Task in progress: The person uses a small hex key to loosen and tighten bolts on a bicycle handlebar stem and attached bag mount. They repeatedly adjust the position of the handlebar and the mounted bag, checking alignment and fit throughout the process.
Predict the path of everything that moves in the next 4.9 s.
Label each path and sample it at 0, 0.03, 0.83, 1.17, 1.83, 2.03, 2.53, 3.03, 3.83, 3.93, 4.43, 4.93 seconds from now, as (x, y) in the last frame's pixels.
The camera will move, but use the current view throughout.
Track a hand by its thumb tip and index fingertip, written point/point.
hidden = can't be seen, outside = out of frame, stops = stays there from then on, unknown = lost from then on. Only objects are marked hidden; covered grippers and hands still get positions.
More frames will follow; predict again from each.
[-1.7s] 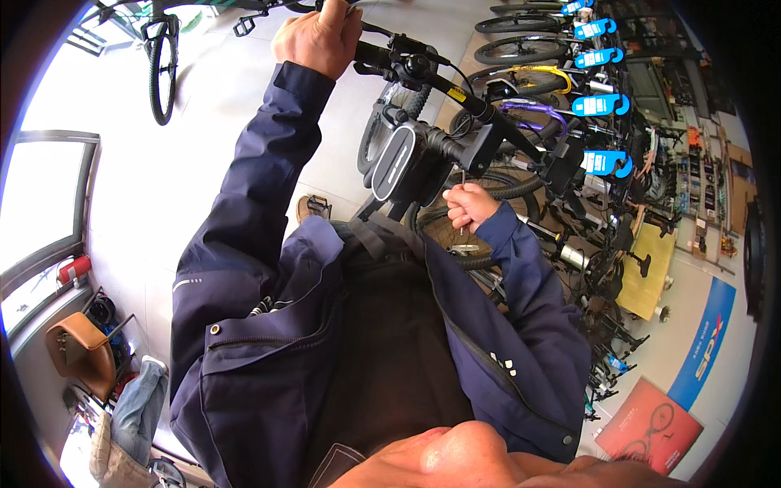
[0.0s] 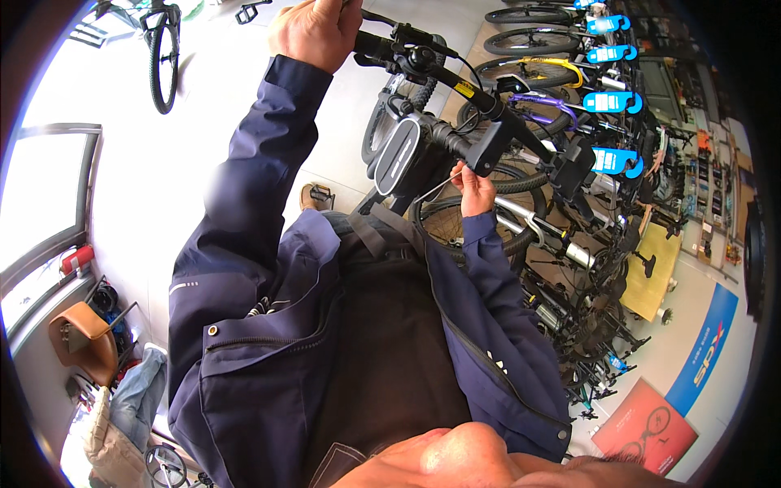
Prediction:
black bicycle with frame bag and phone mount: (466, 146) (466, 146) (377, 121) (368, 114) (368, 110) (376, 115) (362, 106) (470, 146) (351, 112) (338, 109) (297, 109) (292, 110)
long silver hex key: (437, 188) (437, 188) (463, 204) (467, 206) (467, 217) (457, 235) (461, 216) (433, 208) (421, 175) (424, 181) (417, 222) hidden
left hand: (354, 1)/(341, 5) (354, 1)/(341, 5) (370, 7)/(364, 8) (375, 4)/(367, 9) (373, 3)/(366, 9) (403, 42)/(374, 36) (377, 11)/(363, 17) (327, 2)/(314, 7) outside/(240, 9) outside/(227, 10) outside/(202, 6) (206, 2)/(198, 9)
right hand: (468, 167)/(460, 164) (468, 168)/(460, 166) (454, 186)/(467, 191) (459, 190)/(471, 193) (462, 197)/(474, 197) (463, 199)/(473, 196) (461, 192)/(464, 195) (450, 176)/(439, 171) (417, 161)/(417, 157) (424, 168)/(422, 162) (435, 174)/(428, 171) (433, 167)/(426, 165)

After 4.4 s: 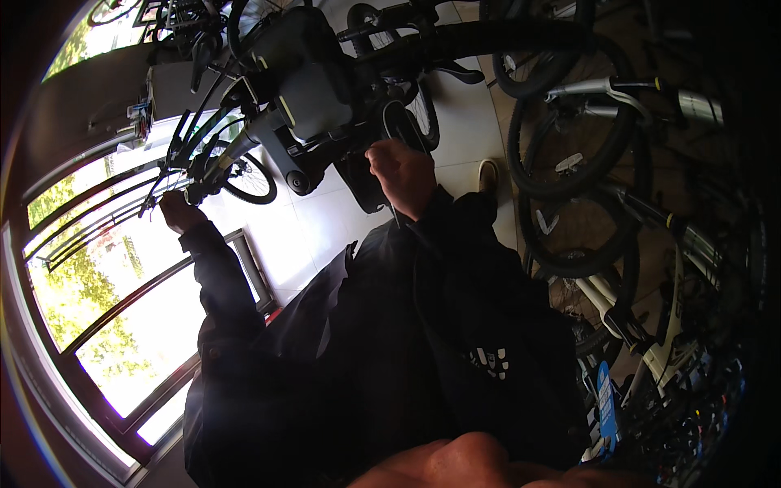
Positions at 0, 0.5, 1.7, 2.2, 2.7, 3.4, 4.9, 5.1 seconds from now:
black bicycle with frame bag and phone mount: (295, 168) (294, 171) (349, 109) (346, 108) (336, 120) (284, 159) (344, 121) (343, 123)
long silver hex key: (393, 211) hidden (426, 136) (416, 143) (423, 145) (422, 160) (397, 182) (395, 184)
left hand: (169, 192)/(174, 193) (172, 191)/(176, 194) (191, 166)/(197, 172) (189, 165)/(196, 171) (189, 163)/(195, 169) (186, 164)/(192, 172) (177, 175)/(188, 174) (177, 176)/(188, 176)
right hand: (369, 155)/(370, 154) (365, 149)/(367, 148) (410, 164)/(421, 158) (406, 176)/(420, 184) (401, 169)/(415, 154) (420, 175)/(425, 173) (378, 133)/(379, 143) (378, 134)/(381, 144)

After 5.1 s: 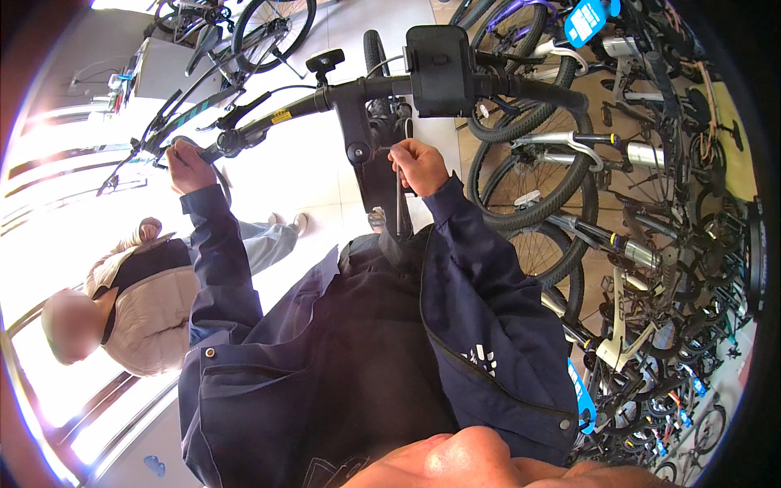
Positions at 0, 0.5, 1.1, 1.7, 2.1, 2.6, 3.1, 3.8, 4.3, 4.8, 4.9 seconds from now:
black bicycle with frame bag and phone mount: (358, 134) (363, 134) (372, 128) (370, 126) (369, 128) (370, 128) (371, 123) (366, 120) (368, 122) (370, 129) (370, 128)
long silver hex key: (398, 195) (399, 192) (410, 169) (411, 167) (421, 141) (425, 141) (428, 138) (438, 129) stops
left hand: (182, 141)/(190, 147) (183, 140)/(189, 144) (189, 134)/(195, 139) (189, 133)/(195, 137) (188, 133)/(194, 138) (189, 133)/(195, 138) (196, 132)/(199, 140) (200, 130)/(201, 138) stops
right hand: (393, 149)/(391, 159) (393, 149)/(394, 162) (398, 189)/(399, 188) (441, 130)/(434, 131) (466, 129)/(459, 123) (464, 131)/(458, 125) (470, 130)/(464, 120) (474, 122)/(465, 120) (468, 127)/(462, 123) (472, 124)/(459, 122) (476, 122)/(462, 119)

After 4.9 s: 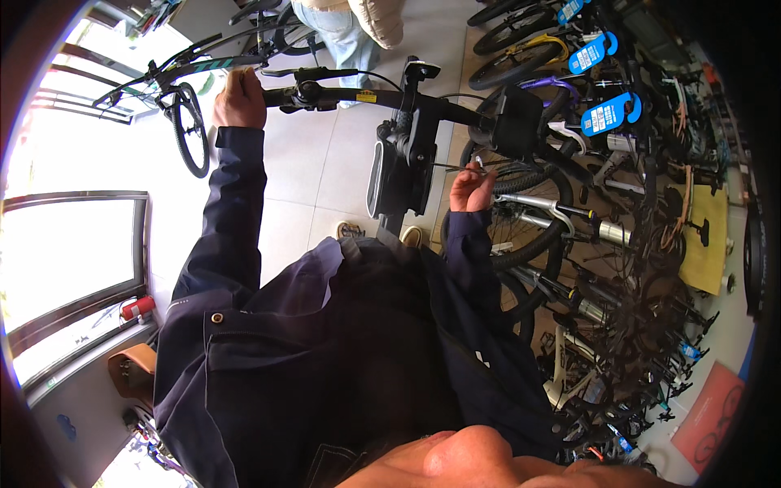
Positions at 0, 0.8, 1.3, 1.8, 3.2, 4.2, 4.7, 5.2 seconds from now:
long silver hex key: (454, 167) (455, 170) (456, 168) (458, 167) (456, 169) (458, 180) (458, 184) (456, 237)
small silver hex key: hidden (297, 176) hidden hidden (407, 173) (408, 175) (417, 174) (384, 190)
small metal stem bolt: hidden hidden hidden hidden hidden hidden (446, 181) (419, 208)
left hand: (253, 70)/(249, 77) (277, 144)/(291, 135) (397, 187)/(402, 192) (403, 188)/(407, 192) (428, 169)/(427, 172) (427, 169)/(428, 171) (440, 176)/(439, 176) (418, 216)/(425, 208)
right hand: (488, 170)/(478, 163) (463, 180)/(464, 172) (460, 183)/(464, 175) (461, 183)/(468, 170) (458, 181)/(467, 175) (461, 188)/(468, 183) (455, 193)/(460, 191) (425, 221)/(427, 207)

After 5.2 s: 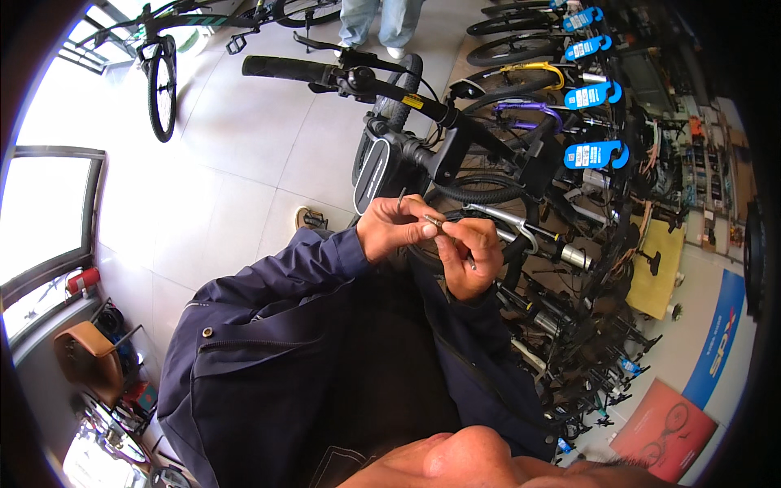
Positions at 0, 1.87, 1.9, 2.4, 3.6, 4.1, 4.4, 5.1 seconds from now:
long silver hex key: (469, 256) (446, 227) (447, 227) (448, 217) (437, 223) (435, 224) (458, 207) (448, 183)
small silver hex key: (402, 198) (374, 199) (374, 199) (373, 197) (378, 200) (375, 199) (333, 184) hidden
small metal stem bolt: (436, 222) (424, 215) (425, 215) (422, 213) (413, 218) (415, 221) (435, 216) hidden
left hand: (433, 230)/(441, 223) (410, 221)/(418, 212) (410, 220)/(418, 211) (408, 217)/(415, 210) (409, 224)/(408, 217) (401, 221)/(402, 217) (361, 194)/(364, 190) (264, 167)/(262, 169)
right hand: (437, 235)/(448, 224) (427, 223)/(435, 211) (427, 223)/(435, 211) (425, 224)/(432, 212) (420, 225)/(427, 216) (421, 228)/(430, 217) (434, 225)/(440, 214) (435, 177)/(436, 180)

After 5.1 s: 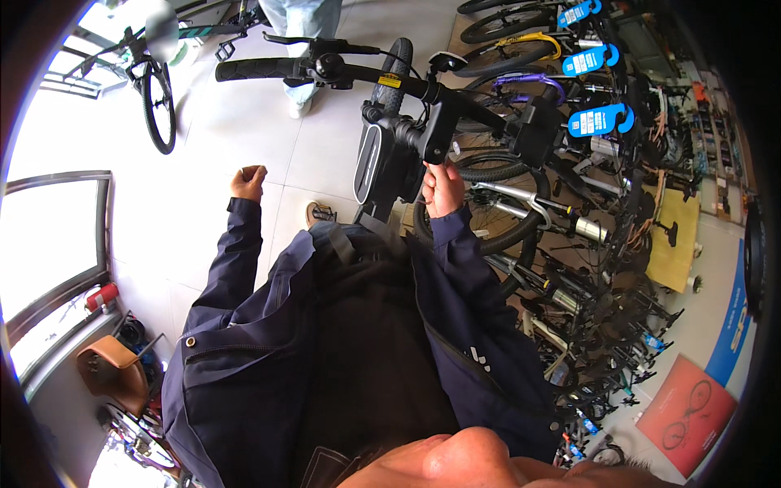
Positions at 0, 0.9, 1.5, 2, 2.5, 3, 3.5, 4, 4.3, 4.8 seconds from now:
long silver hex key: (447, 162) (435, 139) (434, 137) (423, 145) (424, 154) (425, 154) (437, 161) (437, 164) (438, 159) hidden
left hand: (262, 167)/(261, 169) (232, 208)/(227, 210) (253, 211)/(250, 214) (257, 213)/(254, 216) (258, 218)/(255, 221) (261, 218)/(257, 220) (263, 212)/(260, 216) (272, 203)/(269, 207) (274, 207)/(272, 209) (266, 208)/(265, 203)
right hand: (432, 157)/(434, 160) (417, 149)/(416, 149) (416, 151)/(414, 151) (418, 148)/(406, 154) (417, 150)/(414, 154) (421, 148)/(411, 156) (447, 171)/(448, 164) (444, 168)/(443, 162) (444, 166)/(444, 158) (452, 154)/(452, 148)

